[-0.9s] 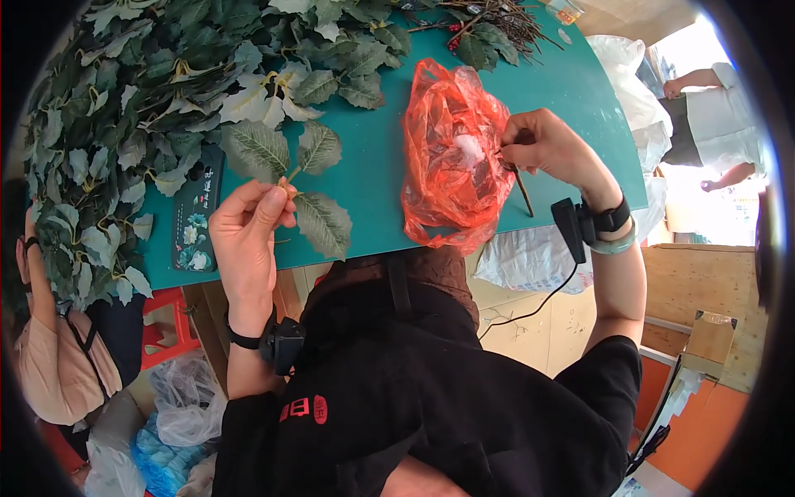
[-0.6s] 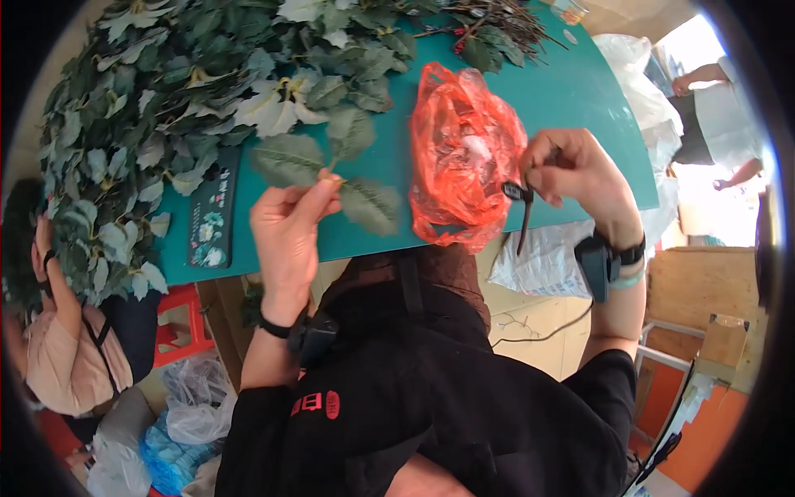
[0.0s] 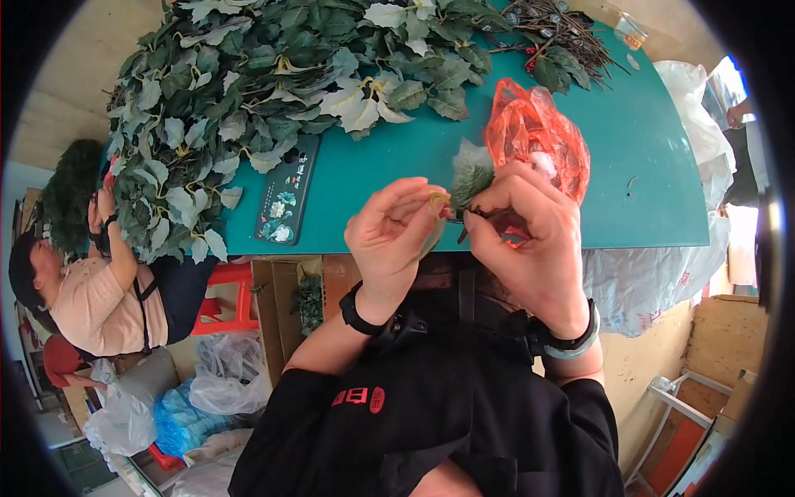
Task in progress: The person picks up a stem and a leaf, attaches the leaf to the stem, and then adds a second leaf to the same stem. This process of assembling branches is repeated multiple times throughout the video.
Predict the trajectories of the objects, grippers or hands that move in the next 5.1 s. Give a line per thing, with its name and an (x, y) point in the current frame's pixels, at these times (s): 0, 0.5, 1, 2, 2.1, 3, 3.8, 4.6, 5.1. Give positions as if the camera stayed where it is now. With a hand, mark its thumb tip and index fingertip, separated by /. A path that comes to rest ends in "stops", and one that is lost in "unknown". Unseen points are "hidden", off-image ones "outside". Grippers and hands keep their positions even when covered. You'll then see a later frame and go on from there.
green three-leaf sprig: (457, 196) (450, 200) (438, 200) (422, 209) (423, 208) (432, 197) (431, 206) (287, 233) (229, 313)
brown stem with tag: (472, 217) (469, 207) (458, 208) (448, 224) (448, 223) (454, 211) hidden (330, 263) (261, 325)
left hand: (435, 207)/(419, 176) (428, 206)/(413, 176) (422, 203)/(412, 180) (416, 215)/(413, 201) (416, 215)/(414, 201) (424, 213)/(421, 201) (426, 224)/(429, 189) (285, 255)/(293, 231) (237, 325)/(238, 320)
right hand: (475, 222)/(485, 218) (455, 210)/(474, 207) (445, 208)/(465, 209) (432, 223)/(441, 221) (431, 222)/(441, 219) (442, 218)/(454, 209) (435, 209)/(446, 176) (557, 35)/(555, 28) (565, 33)/(569, 30)

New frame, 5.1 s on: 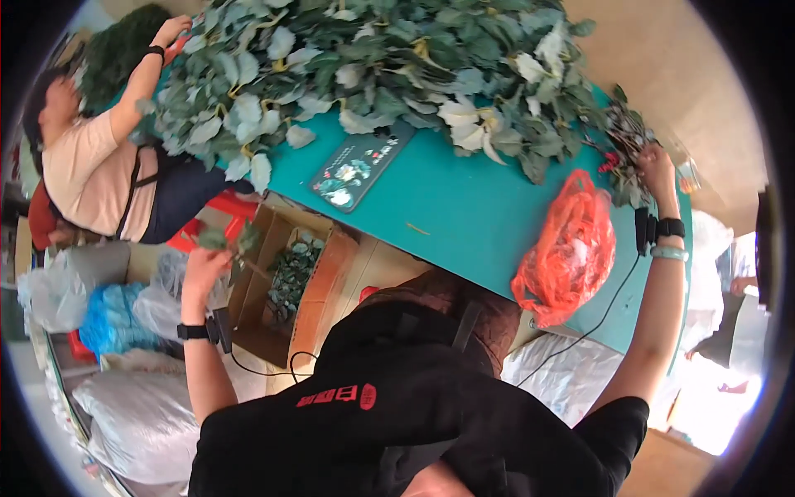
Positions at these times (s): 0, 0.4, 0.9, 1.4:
brown stem with tag: hidden (650, 208) (580, 259) (563, 265)
left hand: (231, 255)/(233, 251) (307, 216)/(312, 199) (551, 295)/(554, 287) (523, 287)/(528, 288)
right hand: (642, 158)/(645, 157) (662, 192)/(666, 187) (574, 270)/(601, 255) (574, 269)/(584, 237)

